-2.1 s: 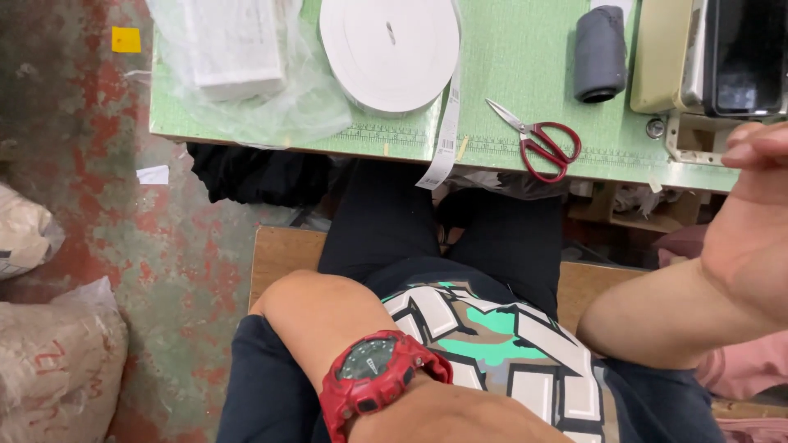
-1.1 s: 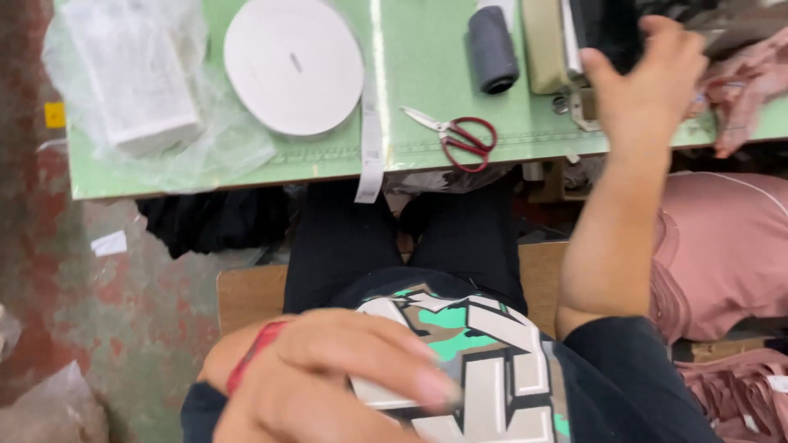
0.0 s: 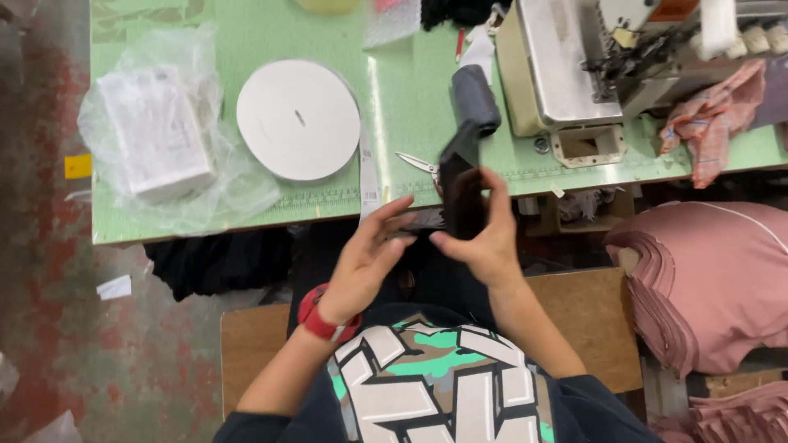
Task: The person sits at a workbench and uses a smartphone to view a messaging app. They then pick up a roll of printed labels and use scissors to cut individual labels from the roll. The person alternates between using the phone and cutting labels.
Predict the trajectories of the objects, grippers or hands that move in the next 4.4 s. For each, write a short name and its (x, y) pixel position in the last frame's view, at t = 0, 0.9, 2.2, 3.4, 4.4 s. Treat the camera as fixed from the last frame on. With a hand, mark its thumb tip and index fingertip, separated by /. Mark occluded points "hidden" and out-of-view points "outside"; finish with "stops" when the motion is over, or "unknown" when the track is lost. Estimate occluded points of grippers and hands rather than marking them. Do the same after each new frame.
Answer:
black smartphone: (462, 182) (407, 219) (412, 219) (427, 210) (429, 207)
left hand: (398, 240)/(404, 206) (379, 231)/(371, 187) (361, 222)/(375, 195) (350, 244)/(348, 200) (356, 247)/(374, 226)
right hand: (432, 236)/(489, 164) (419, 276)/(427, 208) (424, 271)/(428, 212) (449, 242)/(439, 204) (448, 243)/(443, 201)

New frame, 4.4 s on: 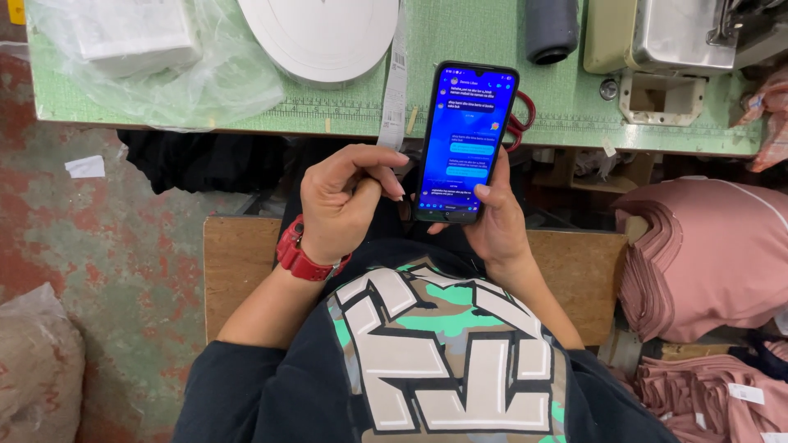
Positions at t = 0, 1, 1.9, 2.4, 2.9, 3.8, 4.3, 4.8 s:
black smartphone: (465, 143) (467, 141) (465, 143) (465, 143) (469, 138) (461, 134) (464, 138) (484, 133)
left hand: (373, 179)/(402, 159) (377, 172)/(402, 179) (392, 174)/(386, 214) (389, 176)/(383, 225) (394, 164)/(391, 216) (401, 156)/(403, 201) (404, 161)/(408, 204) (405, 166)/(413, 206)
right hand: (480, 191)/(482, 138) (480, 191)/(484, 137) (460, 215)/(487, 138) (458, 220)/(486, 139) (468, 204)/(491, 133) (461, 202)/(485, 128) (462, 206)/(487, 133) (474, 202)/(504, 128)

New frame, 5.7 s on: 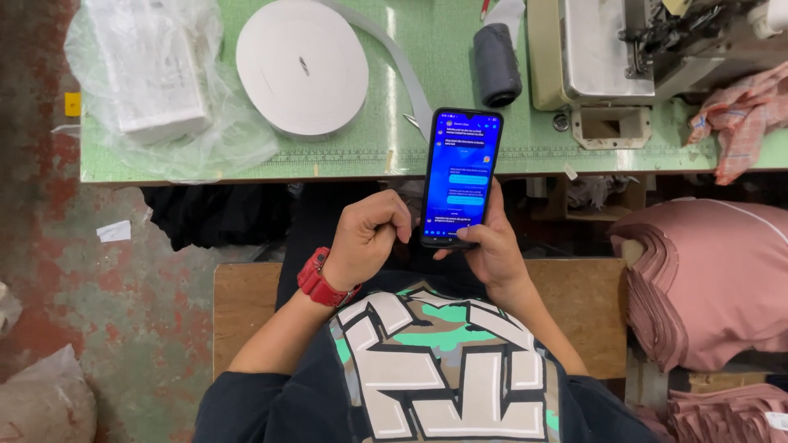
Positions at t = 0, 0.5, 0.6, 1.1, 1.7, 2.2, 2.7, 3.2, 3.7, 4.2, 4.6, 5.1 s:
black smartphone: (462, 178) (468, 179) (459, 181) (450, 177) (436, 193) (446, 188) (460, 184) (460, 184) (462, 183) (461, 183) (462, 183) (456, 180)
left hand: (393, 213)/(403, 243) (420, 210)/(427, 188) (421, 214)/(420, 175) (420, 222)/(412, 160) (403, 151)/(401, 132) (403, 166)/(414, 147) (421, 184)/(433, 157) (418, 172)/(427, 142) (435, 194)/(431, 144) (434, 196)/(429, 145) (433, 195)/(429, 148) (417, 185)/(421, 152)
right hand: (462, 233)/(480, 171) (465, 238)/(486, 176) (458, 238)/(478, 176) (449, 241)/(468, 173) (444, 250)/(458, 186) (452, 241)/(463, 182) (462, 238)/(479, 180) (459, 242)/(475, 180) (460, 241)/(479, 178) (459, 240)/(479, 179) (460, 237)/(479, 178) (468, 222)/(494, 180)

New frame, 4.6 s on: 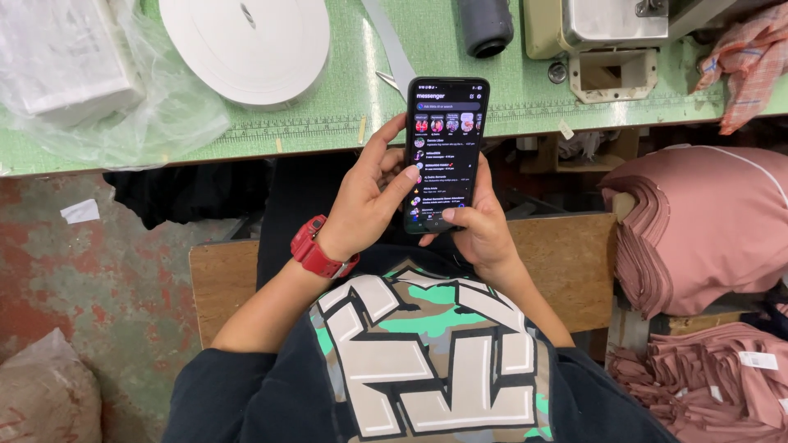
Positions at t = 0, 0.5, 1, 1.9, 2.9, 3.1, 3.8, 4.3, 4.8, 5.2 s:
black smartphone: (445, 155) (439, 151) (453, 147) outside outside (592, 11) (581, 90) (577, 93) (574, 96) (598, 60)
left hand: (412, 172)/(405, 116) (395, 159)/(397, 119) (424, 176)/(418, 135) (367, 194)/(375, 166) (401, 197)/(410, 177) (413, 187)/(426, 167) (458, 177)/(454, 168) (441, 188)/(440, 181) (428, 188)/(433, 181) (423, 193)/(428, 186)
right hand: (445, 215)/(465, 146) (453, 199)/(482, 148) (421, 207)/(490, 135) (570, 25)/outside (557, 39)/outside (540, 93)/(645, 18) (531, 138)/(641, 84) (531, 147)/(633, 87) (525, 148)/(630, 86) (544, 127)/(655, 53)

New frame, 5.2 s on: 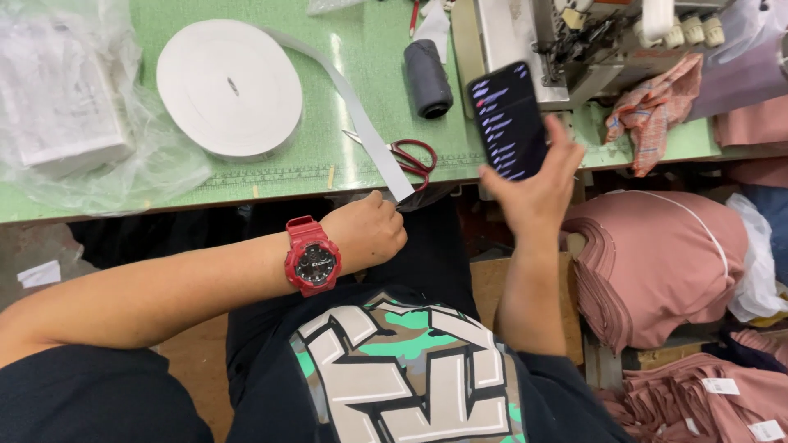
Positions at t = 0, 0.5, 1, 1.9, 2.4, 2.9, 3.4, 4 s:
black smartphone: (508, 123) (519, 55) (513, 104) stops
red-handled scissors: (401, 158) (401, 158) (401, 158) (401, 158) (391, 155) (429, 198) (390, 269) (370, 273)
roll of white printed labels: (230, 87) (230, 87) (230, 87) (209, 72) (213, 100) (281, 182) (281, 198) (298, 213)
left hand: (384, 235)/(389, 228) (344, 254)/(354, 252) (342, 220)/(345, 200) (335, 180)/(326, 162) (325, 231)/(327, 199) (304, 226)/(296, 207) (301, 251)/(299, 228) (307, 279)/(311, 247)
right hand: (479, 174)/(551, 118) (501, 97)/(554, 75) (384, 168)/(406, 149) (355, 260)/(366, 262) (396, 179)/(399, 164) (418, 210)/(418, 188) (395, 291)/(382, 276) (370, 291)/(366, 277)

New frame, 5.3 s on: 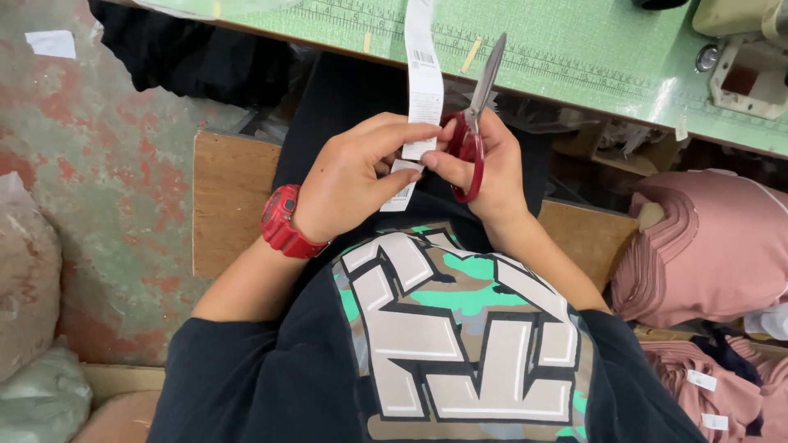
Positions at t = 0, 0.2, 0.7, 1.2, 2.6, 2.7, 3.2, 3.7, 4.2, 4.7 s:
red-handled scissors: (472, 127) (462, 159) (451, 171) (487, 196) (484, 163) (484, 123) (460, 170) (455, 172) (489, 174) (470, 170)
roll of white printed labels: (424, 80) (429, 100) (438, 104) (422, 101) (431, 81) (434, 82) (429, 105) (436, 94) stops
cut white labels: (399, 191) (397, 161) (413, 170) (386, 212) (395, 197) (398, 196) (404, 152) (412, 181) (395, 197) (396, 197)
left hand: (415, 172)/(438, 128) (407, 152)/(412, 90) (424, 148)/(428, 99) (396, 184)/(419, 132) (400, 183)/(423, 128) (404, 183)/(428, 128) (407, 152)/(420, 84) (420, 161)/(427, 96) (404, 173)/(431, 118) (404, 174)/(431, 117)
right hand: (422, 160)/(444, 137) (419, 188)/(440, 162) (416, 187)/(433, 169) (489, 221)/(471, 194) (454, 202)/(456, 175) (442, 169)/(449, 143) (419, 185)/(438, 163) (423, 181)/(440, 163) (476, 197)/(473, 179) (459, 196)/(459, 170)

